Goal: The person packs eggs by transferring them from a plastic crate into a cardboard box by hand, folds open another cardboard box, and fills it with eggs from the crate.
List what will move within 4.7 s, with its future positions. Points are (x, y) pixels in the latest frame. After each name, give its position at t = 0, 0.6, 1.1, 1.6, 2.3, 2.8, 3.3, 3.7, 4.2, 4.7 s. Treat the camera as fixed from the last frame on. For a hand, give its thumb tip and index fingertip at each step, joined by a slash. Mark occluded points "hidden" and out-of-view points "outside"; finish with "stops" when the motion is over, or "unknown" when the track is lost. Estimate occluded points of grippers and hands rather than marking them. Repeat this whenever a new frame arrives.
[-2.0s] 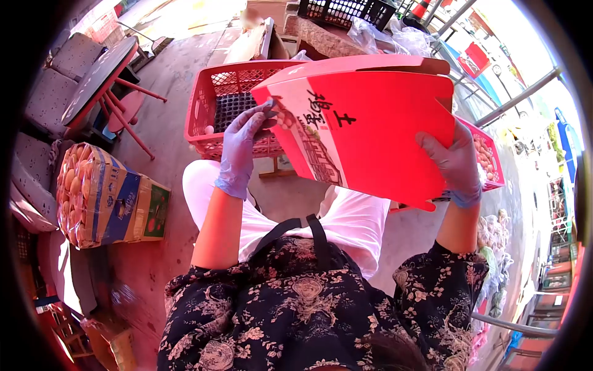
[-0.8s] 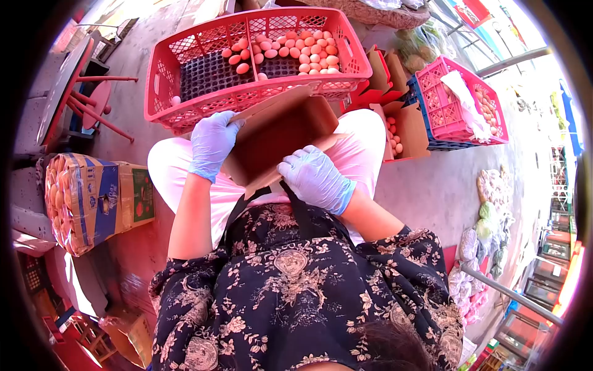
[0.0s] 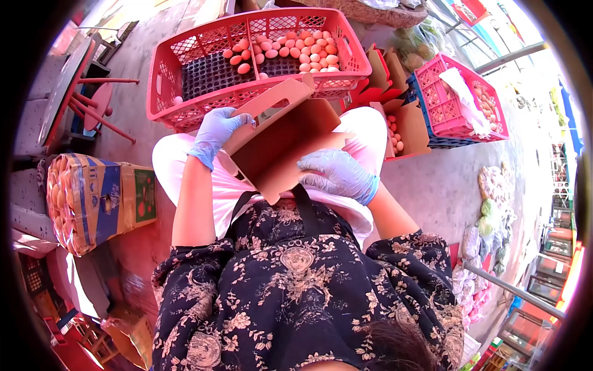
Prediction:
red cardboard egg box: (283, 144) (289, 144) (279, 144) (274, 144) (278, 128) (266, 130) (262, 125) (245, 104) (242, 96) (245, 95)
left hand: (250, 115)/(248, 118) (241, 119)/(244, 116) (234, 129)/(232, 120) (227, 120)/(232, 118) (225, 105)/(227, 100) (204, 100)/(213, 98) (197, 98)/(206, 94) (188, 84)/(199, 84) (147, 86)/(150, 72) (196, 107)/(187, 90)
right hand: (308, 177)/(305, 160) (313, 117)/(314, 110) (310, 112)/(310, 106) (319, 101)/(313, 100) (367, 127)/(362, 112) (319, 167)/(313, 148) (337, 169)/(328, 128) (314, 117)/(317, 84) (300, 70)/(301, 53) (293, 70)/(298, 57)

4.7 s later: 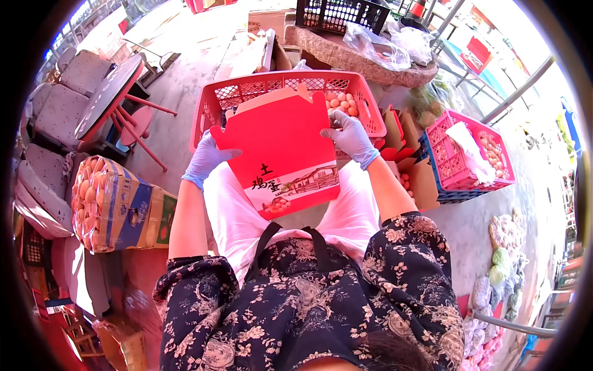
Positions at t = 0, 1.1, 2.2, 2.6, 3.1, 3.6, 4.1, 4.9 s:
red cardboard egg box: (281, 150) (283, 146) (288, 159) (294, 47) (250, 91) (241, 105) (232, 111) (239, 109)
left hand: (239, 153)/(233, 137) (245, 171)/(251, 154) (229, 173)/(229, 166) (147, 51)/(172, 46) (211, 81)/(214, 89) (209, 110)/(211, 109) (200, 113)/(199, 111) (300, 113)/(303, 110)
right hand: (320, 134)/(325, 123) (322, 142)/(315, 129) (340, 166)/(334, 152) (329, 63)/(329, 57) (268, 111)/(269, 110) (262, 127)/(260, 123) (258, 136)/(247, 116) (339, 102)/(338, 104)

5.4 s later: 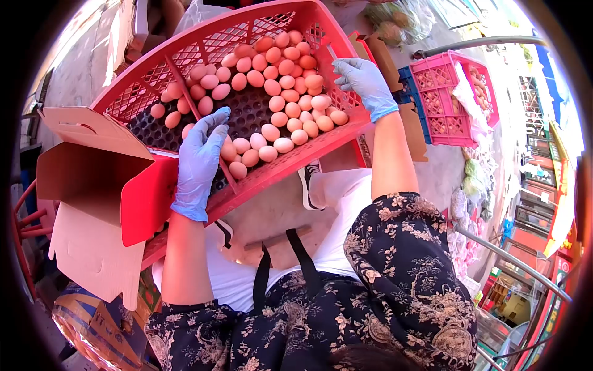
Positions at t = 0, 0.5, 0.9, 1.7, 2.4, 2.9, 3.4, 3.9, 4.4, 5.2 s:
pale egg: (321, 102) (311, 94) (304, 88) (276, 108) (241, 138) (241, 138) (241, 138) hidden hidden hidden
brown egg: hidden hidden hidden hidden hidden hidden hidden (233, 141) (219, 146) (228, 157)
left hand: (221, 126)/(224, 111) (221, 123)/(225, 112) (223, 125)/(229, 115) (225, 122)/(231, 112) (224, 125)/(229, 115) (224, 126)/(230, 117) (224, 127)/(229, 118) (215, 114)/(235, 102) (216, 127)/(233, 111) (227, 113)/(251, 115)
right hand: (335, 62)/(334, 66) (306, 96)/(309, 78) (305, 91)/(304, 78) (233, 113)/(234, 106) (293, 119)/(296, 109) (286, 114)/(286, 110) (288, 118)/(283, 108) (237, 123)/(240, 116) (295, 116)/(301, 100) (253, 110)/(257, 106)

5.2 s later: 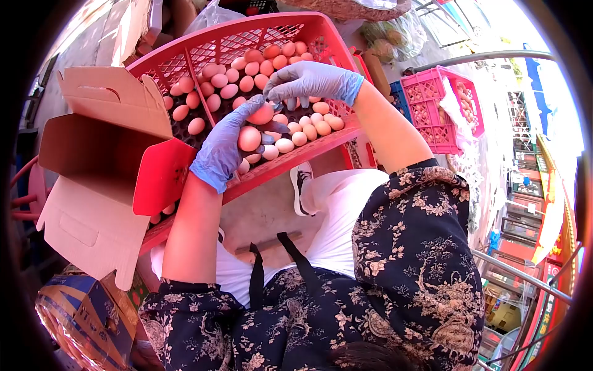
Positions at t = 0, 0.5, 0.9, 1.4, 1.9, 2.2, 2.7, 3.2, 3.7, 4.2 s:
brown egg: (248, 138) (243, 135) (237, 136) (240, 129) (242, 124) (240, 125) (257, 136) (266, 126) (192, 93) (107, 161)
brown egg: (260, 113) (247, 107) (241, 109) (240, 106) (232, 102) (236, 102) (257, 108) (265, 99) (84, 79) (72, 202)
light brown egg: hidden hidden hidden (307, 88) hidden hidden hidden (249, 111) (29, 248) (74, 221)
left hand: (255, 97)/(272, 105) (240, 90)/(257, 98) (233, 93)/(252, 99) (233, 90)/(248, 95) (225, 92)/(243, 87) (232, 91)/(247, 82) (247, 84)/(262, 83) (219, 83)/(245, 78) (153, 196)/(181, 159) (188, 308)/(190, 283)
right hand: (276, 100)/(276, 99) (315, 110)/(319, 104) (314, 109)/(316, 104) (310, 83)/(299, 85) (252, 105)/(245, 93) (240, 119)/(241, 89) (261, 86)/(239, 94) (266, 78)/(244, 89) unknown

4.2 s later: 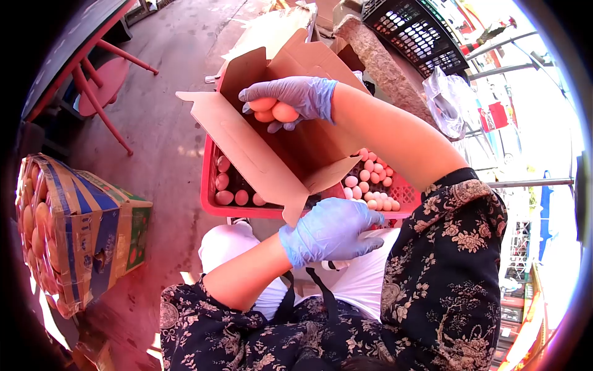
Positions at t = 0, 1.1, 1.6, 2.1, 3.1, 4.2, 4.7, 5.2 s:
red cardboard egg box: (278, 130) (278, 130) (278, 130) (278, 130) (316, 120) (321, 121) (325, 119) (325, 116)
brown egg: (284, 112) hidden hidden (284, 174) (284, 174) hidden hidden hidden
brown egg: (262, 103) hidden hidden (296, 162) (296, 162) hidden hidden hidden
light brown egg: (265, 115) hidden hidden (291, 164) hidden hidden hidden hidden
left hand: (384, 230)/(382, 219) (280, 154)/(228, 120) (279, 158)/(223, 126) (278, 152)/(232, 115) (332, 142)/(331, 109) (368, 171)/(378, 132) (355, 152)/(380, 130) (366, 150)/(387, 126)
right hand: (241, 96)/(249, 110) (247, 145)/(252, 150) (246, 165)/(254, 163) (279, 127)/(280, 129) (397, 169)/(397, 166) (411, 152)/(401, 152) (414, 151)/(408, 151) (394, 153)/(391, 162)

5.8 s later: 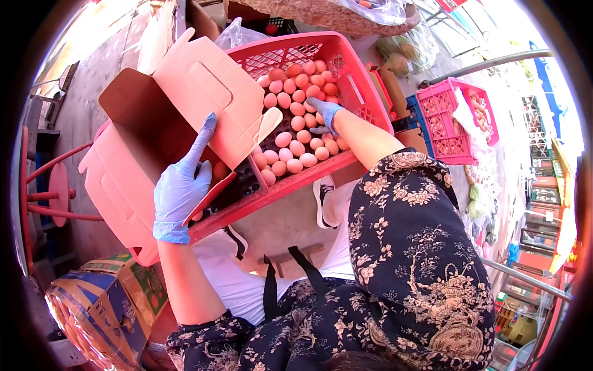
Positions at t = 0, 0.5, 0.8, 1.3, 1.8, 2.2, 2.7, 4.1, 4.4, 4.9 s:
pale egg: hidden hidden (305, 110) (319, 97) hidden hidden hidden hidden hidden hidden
left hand: (203, 167)/(209, 121) (202, 167)/(204, 122) (206, 164)/(207, 120) (206, 164)/(208, 120) (206, 161)/(208, 117) (207, 164)/(207, 119) (200, 163)/(204, 118) (183, 214)/(178, 195) (176, 202)/(177, 199) (175, 202)/(173, 198)
right hand: (307, 98)/(308, 108) (281, 112)/(297, 111) (294, 103)/(305, 112) (318, 87)/(310, 98) (303, 124)/(314, 124) (299, 131)/(307, 125) (307, 127)/(315, 125) (173, 163)/(174, 155) (181, 154)/(181, 147) (176, 160)/(179, 152)

